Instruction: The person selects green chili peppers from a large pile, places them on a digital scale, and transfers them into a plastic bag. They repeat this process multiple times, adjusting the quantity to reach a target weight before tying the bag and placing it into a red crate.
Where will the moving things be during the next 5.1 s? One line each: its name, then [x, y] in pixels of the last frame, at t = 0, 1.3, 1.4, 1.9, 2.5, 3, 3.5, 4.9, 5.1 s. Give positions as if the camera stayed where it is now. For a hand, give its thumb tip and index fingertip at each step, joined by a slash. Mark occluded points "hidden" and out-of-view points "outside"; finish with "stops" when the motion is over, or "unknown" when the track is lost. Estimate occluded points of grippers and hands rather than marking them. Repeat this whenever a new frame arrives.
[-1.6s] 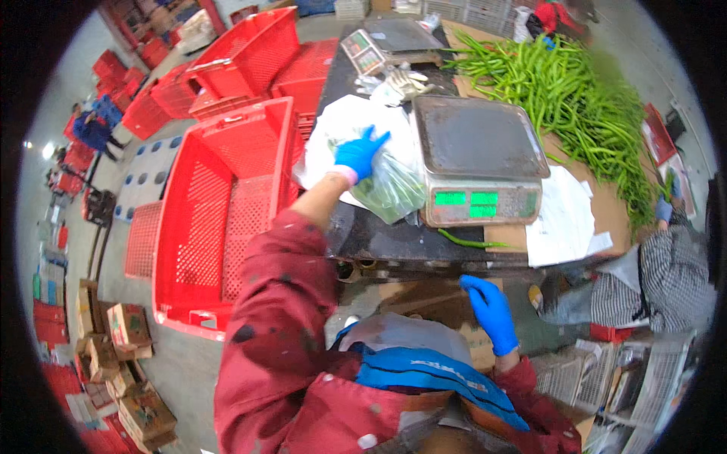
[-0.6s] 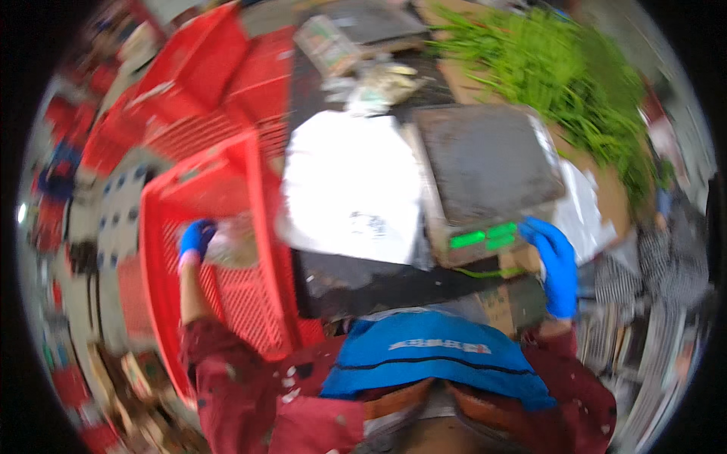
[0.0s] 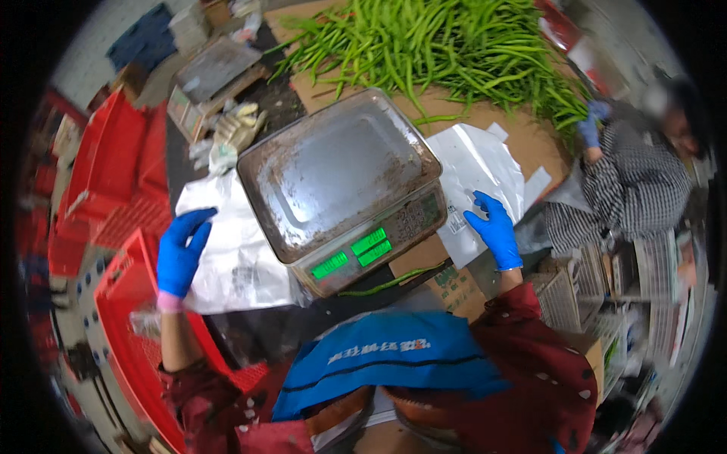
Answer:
single green chili pepper: [389, 284] [372, 286] [369, 288] hidden hidden hidden hidden hidden hidden
empty clear plastic bag: hidden hidden hidden hidden [467, 189] [479, 175] [473, 188] [403, 169] [401, 169]
left hand: [206, 226]/[210, 211] [212, 255]/[213, 235] [211, 228]/[216, 206] [276, 148]/[288, 132] [334, 203]/[340, 192] [449, 192]/[448, 185] [441, 185]/[441, 188] [431, 195]/[416, 173] [446, 213]/[429, 196]
right hand: [469, 215]/[478, 192] [393, 282]/[392, 277] [387, 276]/[385, 272] [572, 319]/[583, 322] [448, 201]/[447, 199] [466, 198]/[455, 192] [491, 182]/[499, 169] [447, 191]/[440, 195] [449, 198]/[434, 198]

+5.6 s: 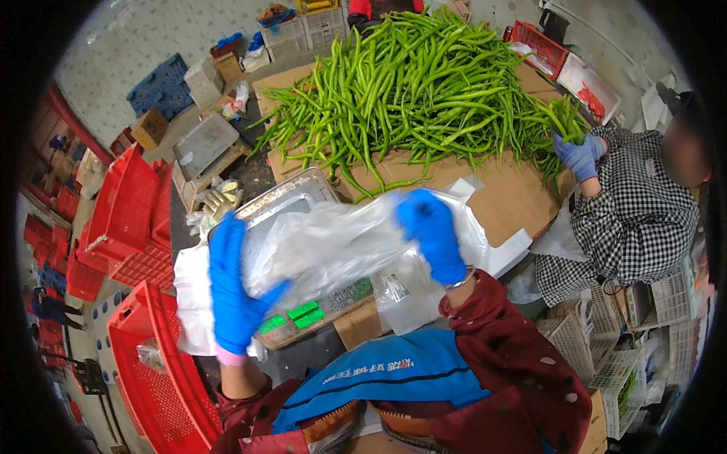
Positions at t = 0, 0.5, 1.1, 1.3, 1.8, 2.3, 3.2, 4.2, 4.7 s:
empty clear plastic bag: [324, 244] [305, 305] [223, 240] [230, 245] [221, 261] [191, 286] [139, 428] [126, 361] [230, 237]
stack of flat plastic bags: [420, 272] [420, 272] [420, 272] [431, 255] [430, 254] [428, 251] [205, 317] [217, 354] [242, 351]
left hand: [278, 282]/[248, 237] [214, 315]/[217, 297] [149, 298]/[130, 281] [143, 302]/[127, 284] [133, 322]/[121, 303] [128, 348]/[113, 334] unknown
right hand: [399, 219]/[401, 222] [378, 260]/[376, 242] [443, 241]/[462, 219] [397, 277]/[403, 245] [380, 305]/[379, 258] [402, 263]/[401, 257] [215, 304]/[212, 299] [244, 378]/[229, 364] [489, 239]/[516, 224]

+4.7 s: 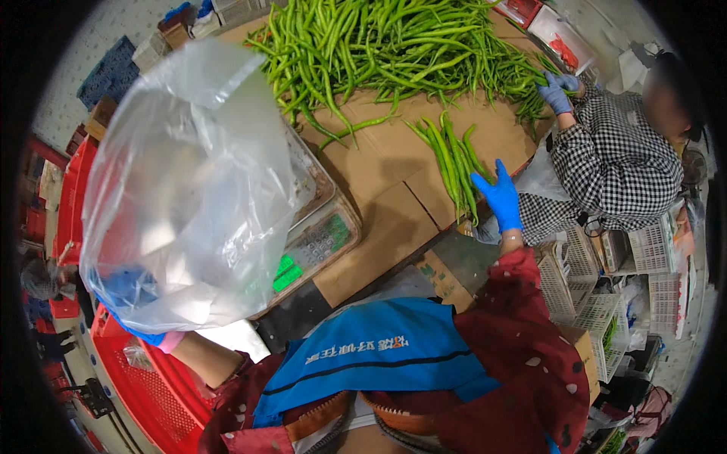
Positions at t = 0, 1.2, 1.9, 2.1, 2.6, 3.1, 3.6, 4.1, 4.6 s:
empty clear plastic bag: [187, 193] [242, 190] stops
bunch of green chili peppers: [453, 165] [493, 132] [441, 90] [399, 90] [400, 69] [394, 75] [432, 99] [450, 124] [238, 266]
left hand: [124, 286]/[94, 274] [150, 259]/[150, 238] [164, 259]/[124, 244] [282, 227]/[273, 197] [318, 195]/[321, 171] [334, 205]/[329, 195] [343, 174]/[342, 177] [378, 181]/[384, 175] [334, 353]/[262, 343]
right hand: [472, 175]/[497, 160] [500, 141]/[472, 108] [465, 78]/[439, 42] [422, 75]/[394, 42] [392, 83]/[371, 53] [378, 99]/[358, 71] [384, 129]/[395, 72] [438, 111]/[429, 69] [298, 279]/[262, 265]

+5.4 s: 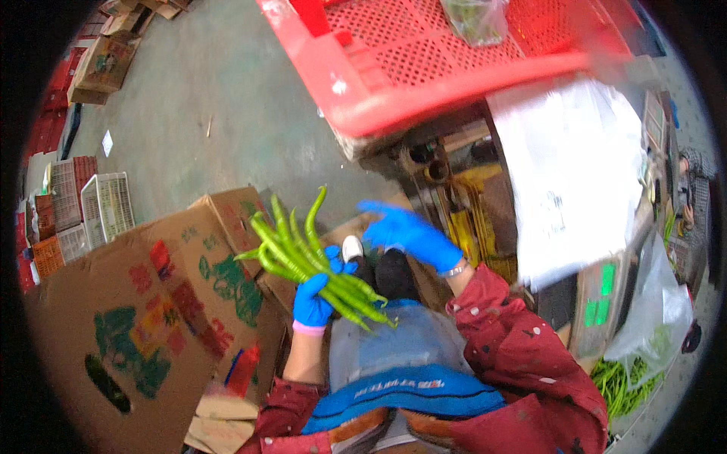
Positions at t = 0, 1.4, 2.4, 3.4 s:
bunch of green chili peppers: [312, 267] [515, 355] [674, 371] [676, 360]
black-handled scissors: hidden [556, 402] [550, 368] [627, 393]
left hand: [322, 280]/[330, 251] [483, 401]/[525, 328] unknown
right hand: [386, 235]/[377, 207] [544, 413]/[562, 400] [543, 374]/[549, 373] [618, 389]/[638, 394]

